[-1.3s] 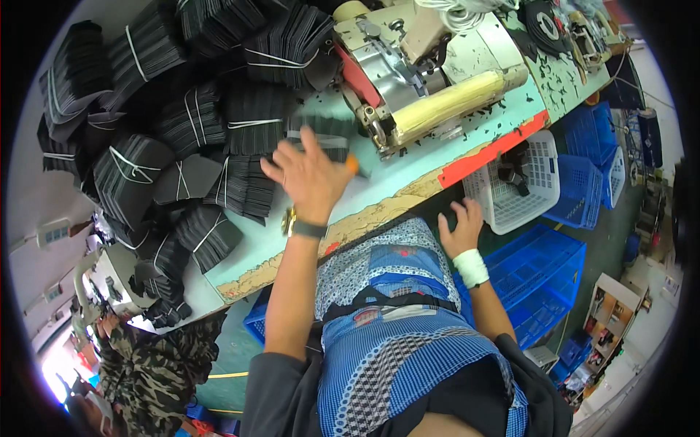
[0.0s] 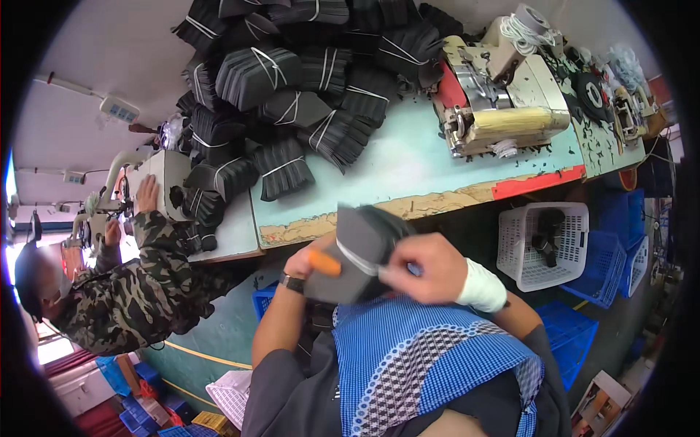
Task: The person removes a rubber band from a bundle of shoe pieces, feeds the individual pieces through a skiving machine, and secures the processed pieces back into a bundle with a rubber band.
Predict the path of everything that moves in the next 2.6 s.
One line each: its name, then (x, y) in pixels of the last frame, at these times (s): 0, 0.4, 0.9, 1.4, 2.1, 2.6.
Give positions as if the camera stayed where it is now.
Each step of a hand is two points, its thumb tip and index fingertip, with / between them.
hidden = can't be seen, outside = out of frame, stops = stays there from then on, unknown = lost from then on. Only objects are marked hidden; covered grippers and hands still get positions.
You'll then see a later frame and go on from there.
stack of dark grey shoe pieces: (361, 253) (387, 290) (428, 322) (454, 281) (395, 190) (394, 189)
white rubber band: (359, 260) (394, 309) (428, 338) (488, 248) hidden hidden
left hand: (322, 263)/(358, 229) (355, 323)/(402, 249) (384, 355)/(463, 263) (433, 309)/(457, 238) (379, 201)/(385, 185) (389, 186)/(353, 186)
right hand: (393, 268)/(405, 263) (453, 321)/(469, 319) (504, 360)/(537, 337) (497, 221)/(503, 210) (406, 197)/(435, 156) (413, 181)/(411, 188)

